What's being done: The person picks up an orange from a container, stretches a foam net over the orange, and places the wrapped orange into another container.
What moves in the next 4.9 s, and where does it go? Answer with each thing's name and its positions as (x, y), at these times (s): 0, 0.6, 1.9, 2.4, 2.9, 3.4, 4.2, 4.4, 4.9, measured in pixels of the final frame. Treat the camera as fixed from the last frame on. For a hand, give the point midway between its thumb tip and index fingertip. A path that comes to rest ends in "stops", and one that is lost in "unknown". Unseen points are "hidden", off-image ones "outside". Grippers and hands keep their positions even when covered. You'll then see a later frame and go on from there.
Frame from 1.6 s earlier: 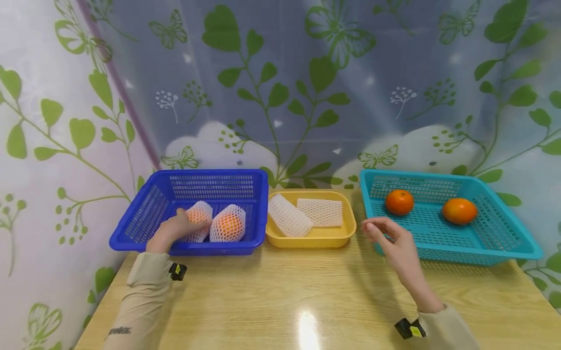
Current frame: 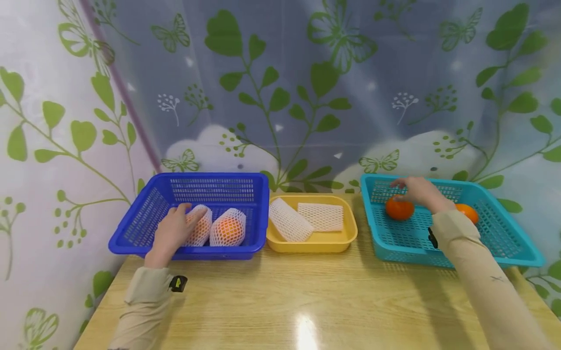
orange: (400, 207) (398, 207) (339, 217) (320, 227) (313, 260) (310, 275) (311, 280) stops
left hand: (203, 205) (217, 195) (318, 226) (314, 223) (311, 252) (309, 267) stops
right hand: (387, 193) (389, 205) (335, 212) (324, 224) (314, 254) (309, 269) (319, 214) (319, 209) (322, 208)

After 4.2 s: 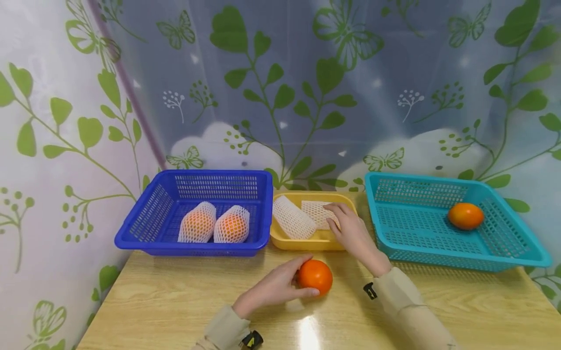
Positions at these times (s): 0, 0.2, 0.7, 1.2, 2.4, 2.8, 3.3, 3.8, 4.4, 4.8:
white foam net: (319, 214) (319, 214) (318, 211) (325, 204) (332, 215) (325, 217) (328, 241) (319, 245) (319, 259) (317, 274)
left hand: (313, 267) (313, 268) (314, 268) (314, 268) (305, 226) (298, 220) (314, 226) (316, 234) (305, 242) (304, 253)
right hand: (323, 212) (323, 207) (325, 207) (332, 201) (329, 216) (326, 219) (321, 231) (321, 236) (331, 243) (329, 255)

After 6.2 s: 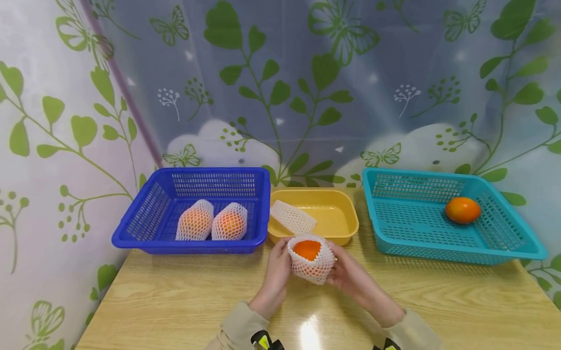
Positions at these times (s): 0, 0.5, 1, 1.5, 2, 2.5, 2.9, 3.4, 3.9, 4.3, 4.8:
orange: (310, 259) (311, 258) (309, 251) (315, 248) (319, 245) (316, 244) (248, 204) (162, 198) (167, 220) (171, 225) (170, 226)
white foam net: (312, 262) (314, 259) (310, 255) (315, 251) (319, 247) (316, 246) (250, 205) (165, 202) (170, 220) (175, 223) (173, 223)
left hand: (296, 238) (306, 242) (304, 241) (299, 225) (302, 225) (311, 230) (248, 197) (168, 189) (169, 210) (173, 216) (170, 211)
right hand: (320, 240) (322, 239) (321, 234) (317, 241) (320, 239) (318, 240) (326, 236) (341, 230) (346, 227) (360, 219) (423, 179)

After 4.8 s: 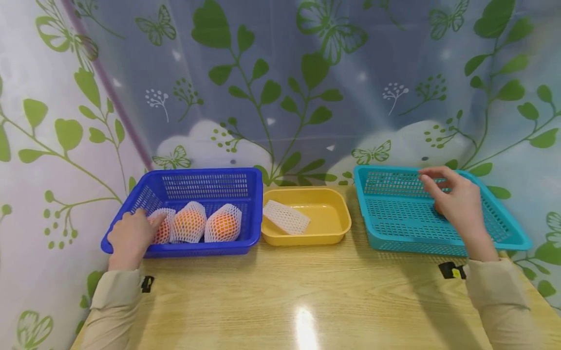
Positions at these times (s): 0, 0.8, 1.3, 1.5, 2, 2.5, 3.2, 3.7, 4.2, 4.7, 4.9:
orange: (451, 204) (451, 204) (445, 192) (443, 187) (437, 175) (405, 165) (330, 204) (312, 218) (305, 255) (302, 272) (302, 272)
left hand: (161, 214) (172, 216) (172, 217) (172, 213) (202, 196) (251, 195) (319, 209) (313, 215) (306, 249) (306, 267) (306, 266)
right hand: (413, 176) (436, 163) unknown

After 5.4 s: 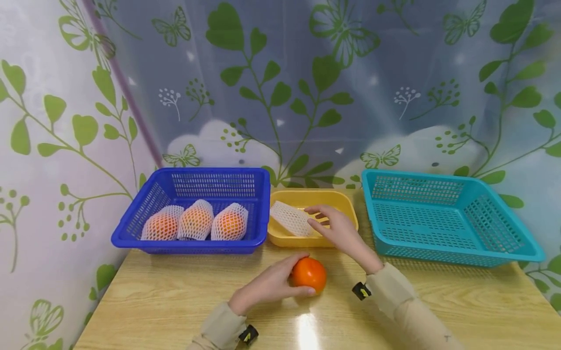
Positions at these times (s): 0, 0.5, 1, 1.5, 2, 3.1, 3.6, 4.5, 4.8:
white foam net: (292, 219) (291, 218) (296, 208) (309, 193) (315, 203) (323, 238) (322, 242) (311, 276) (311, 277)
left hand: (310, 267) (312, 271) (312, 268) (308, 246) (300, 220) (316, 229) (312, 232) (299, 254) (298, 254)
right hand: (306, 215) (302, 211) (309, 205) (317, 204) (316, 217) (317, 235) (327, 234) (324, 259) (323, 259)

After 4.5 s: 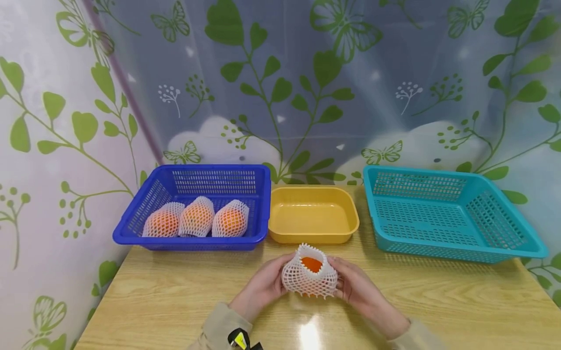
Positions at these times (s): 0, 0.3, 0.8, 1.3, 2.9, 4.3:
orange: (310, 275) (310, 273) (308, 268) (308, 254) hidden (317, 239)
white foam net: (309, 273) (310, 273) (307, 270) (307, 255) hidden (317, 242)
left hand: (299, 251) (298, 251) (294, 246) (294, 231) unknown
right hand: (325, 256) (324, 255) (319, 250) (318, 236) stops

